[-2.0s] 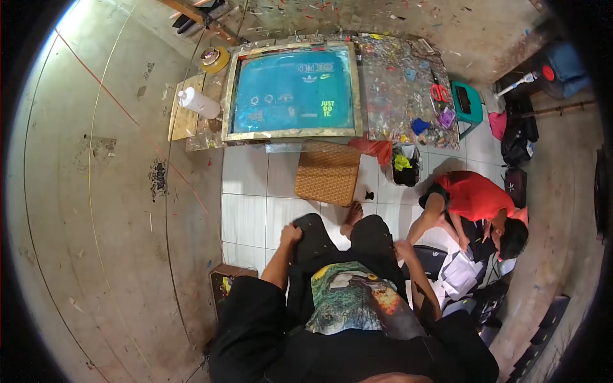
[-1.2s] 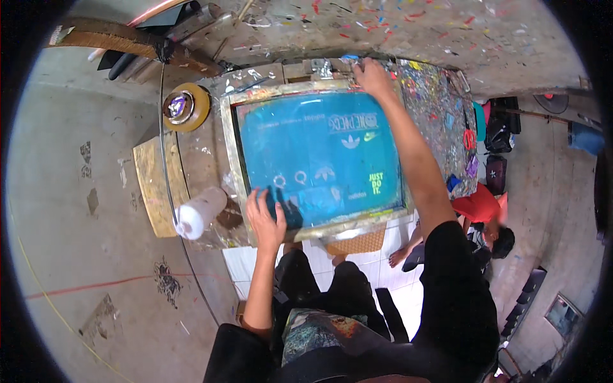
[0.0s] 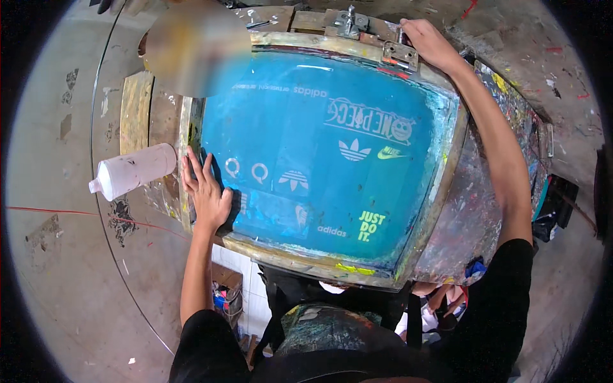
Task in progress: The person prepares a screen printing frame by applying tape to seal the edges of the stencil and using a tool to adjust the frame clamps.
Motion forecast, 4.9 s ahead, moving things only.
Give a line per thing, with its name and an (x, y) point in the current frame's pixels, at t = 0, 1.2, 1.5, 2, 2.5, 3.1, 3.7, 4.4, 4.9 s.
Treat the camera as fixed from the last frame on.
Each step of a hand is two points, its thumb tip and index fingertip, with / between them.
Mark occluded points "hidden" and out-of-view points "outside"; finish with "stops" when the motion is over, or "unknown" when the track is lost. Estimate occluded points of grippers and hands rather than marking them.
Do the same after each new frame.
small squeegee with green edge: (543, 140) (543, 140) (543, 140) (537, 129) (412, 28) (399, 17) (517, 53) (515, 104) hidden
left hand: (225, 189)/(208, 156) (215, 175)/(201, 147) (219, 176)/(204, 150) (227, 184)/(207, 156) (232, 182)/(217, 155) (229, 180)/(216, 157) (223, 178)/(212, 156) stops
right hand: (398, 22)/(410, 32) (540, 136)/(543, 150) (533, 119)/(541, 141) (538, 115)/(535, 115) (413, 39)/(434, 46) (407, 18)/(428, 20) (490, 46)/(493, 60) (502, 85)/(507, 92) (393, 20)/(397, 30)

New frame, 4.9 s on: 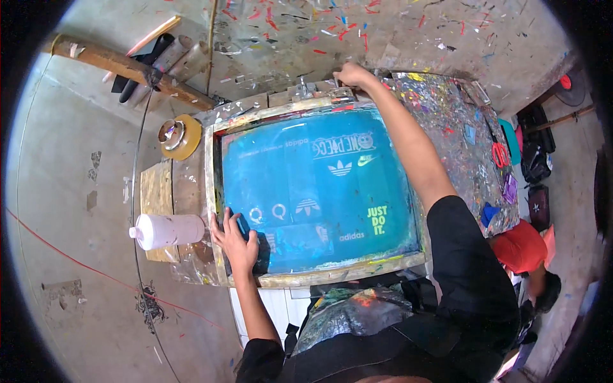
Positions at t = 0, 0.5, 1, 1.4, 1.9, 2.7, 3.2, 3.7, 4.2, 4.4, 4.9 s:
metal clamp plate: (342, 95) (342, 95) (350, 89) (461, 93) (457, 105) (457, 105) (457, 105) (457, 105) (457, 105) (457, 105) (466, 99)
left hand: (250, 233)/(236, 217) (252, 231)/(240, 213) (254, 227)/(242, 210) (230, 222)/(209, 210) (221, 220)/(212, 217) (228, 216)/(219, 216) (345, 106)/(328, 90) (355, 109)/(327, 103) (352, 108)/(327, 100) (354, 107)/(329, 98) (333, 106)/(318, 93)
right hand: (335, 77)/(341, 83) (344, 70)/(355, 72) (342, 73)/(345, 80) (455, 86)/(457, 93) (415, 173)/(427, 167) (417, 184)/(427, 172) (416, 183)/(429, 170) (417, 194)/(430, 174) (416, 192)/(428, 172) (417, 191)/(430, 172) (458, 99)/(468, 108)

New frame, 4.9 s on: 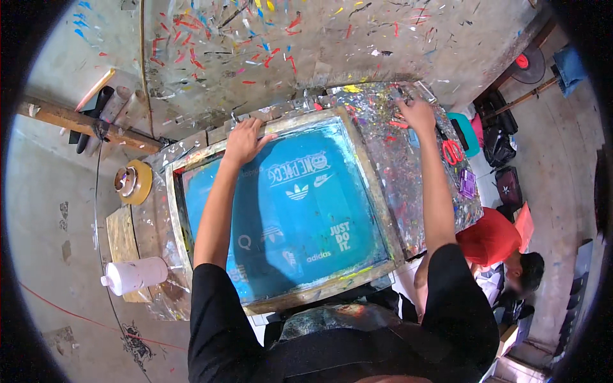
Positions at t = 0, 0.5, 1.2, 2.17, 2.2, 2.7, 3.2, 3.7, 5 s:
wooden screen printing frame with blue mesh: (282, 211) (274, 218) (282, 216) (281, 216) (284, 215) (283, 217) (280, 218) (269, 221) (292, 216)
metal clamp plate: (406, 101) (347, 93) (274, 123) (274, 139) stops
left hand: (276, 136)/(259, 126) (269, 141)/(253, 130) (279, 140)/(266, 120) (274, 140)/(272, 120) (275, 139)/(273, 120) (269, 143)/(269, 123) (269, 145)/(268, 129) (258, 146)/(259, 127) (290, 128)/(292, 110)
right hand: (398, 103)/(410, 109) (342, 99)/(355, 109) (268, 113)/(281, 117) (279, 96)/(282, 108) (278, 91)/(281, 105) (264, 108)/(274, 107) (263, 111)/(263, 113) (254, 119)/(265, 116) (285, 106)/(297, 110)

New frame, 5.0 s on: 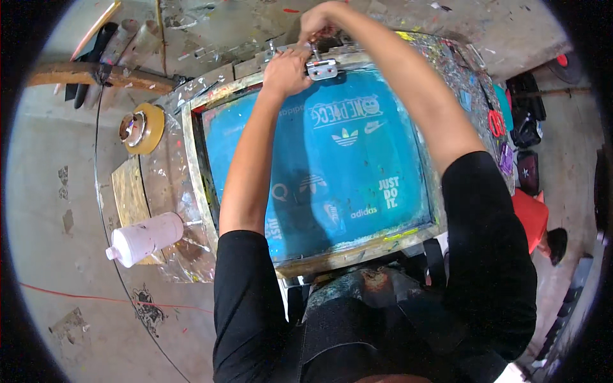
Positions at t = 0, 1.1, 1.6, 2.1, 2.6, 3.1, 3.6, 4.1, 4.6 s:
wooden screen printing frame with blue mesh: (313, 168) (296, 175) (297, 174) (298, 173) (297, 175) (294, 171) (294, 171) (287, 174) (294, 169)
round metal ashtray: (133, 128) (133, 128) (133, 128) (133, 128) (133, 128) (133, 128) (133, 128) (133, 128) (117, 162)
left hand: (307, 73)/(307, 54) (282, 92)/(278, 76) (284, 92)/(278, 74) (290, 89)/(283, 71) (253, 149)/(231, 122) (217, 259)/(207, 265) (211, 260)/(202, 266) (221, 256)/(210, 265) (125, 150)/(109, 174)
right hand: (297, 51)/(309, 56) (273, 62)/(288, 62) (278, 62)/(292, 57) (283, 57)/(286, 50) (362, 117)/(380, 118) (412, 187)/(420, 173) (419, 186)/(427, 172) (417, 186)/(425, 172) (418, 185)/(424, 176)

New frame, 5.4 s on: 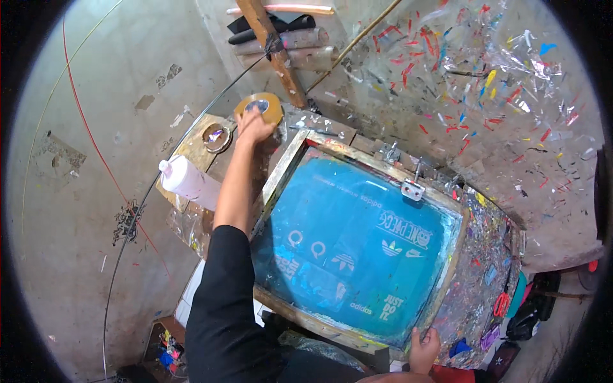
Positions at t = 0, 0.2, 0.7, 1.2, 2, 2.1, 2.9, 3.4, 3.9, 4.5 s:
roll of clear yellowish tape: (259, 110) (262, 113) (330, 262) (326, 323) (308, 336) (309, 340) (316, 336) (319, 333) stops
left hand: (270, 122)/(256, 108) (276, 128)/(265, 112) (319, 292)/(318, 264) (315, 348)/(317, 325) (289, 376)/(314, 344) (290, 379)/(317, 340) (287, 371)/(324, 330) (295, 375)/(323, 341) (301, 372)/(325, 344) (311, 373)/(325, 349)
right hand: (415, 332)/(423, 336) (425, 331)/(434, 327) (329, 302)/(376, 252) (300, 351)/(322, 328) (293, 374)/(295, 368) (294, 374)/(303, 361) (302, 358)/(321, 321) (296, 359)/(312, 332) (306, 353)/(319, 340) (311, 349)/(321, 340)

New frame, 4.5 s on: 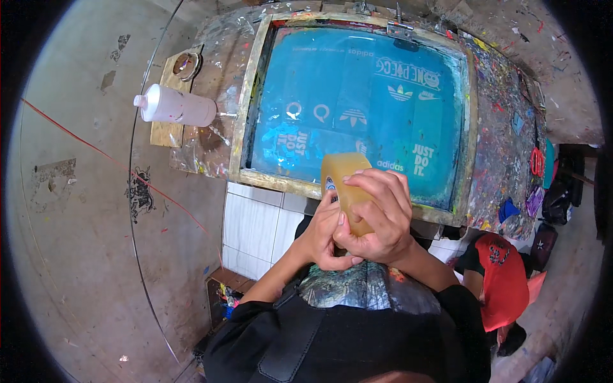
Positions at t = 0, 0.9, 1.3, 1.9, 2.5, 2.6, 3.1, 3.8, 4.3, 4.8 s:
roll of clear yellowish tape: (348, 192) (357, 200) (361, 194) (359, 195) (358, 184) (362, 188) (351, 184) (314, 176) (290, 156) (236, 161)
left hand: (357, 257)/(363, 219) (369, 249)/(377, 212) (370, 243)/(377, 205) (371, 242)/(378, 203) (368, 230)/(367, 194) (370, 232)/(368, 197) (358, 225)/(351, 197) (334, 190)/(322, 173) (306, 177)/(294, 162) (264, 160)/(244, 151)
right hand: (344, 217)/(352, 199) (385, 211)/(387, 201) (396, 223)/(399, 214) (386, 205)/(382, 193) (402, 225)/(405, 210) (409, 220)/(407, 208) (391, 178)/(382, 177) (382, 160)/(369, 158) (330, 125)/(333, 119) (465, 51)/(462, 57)

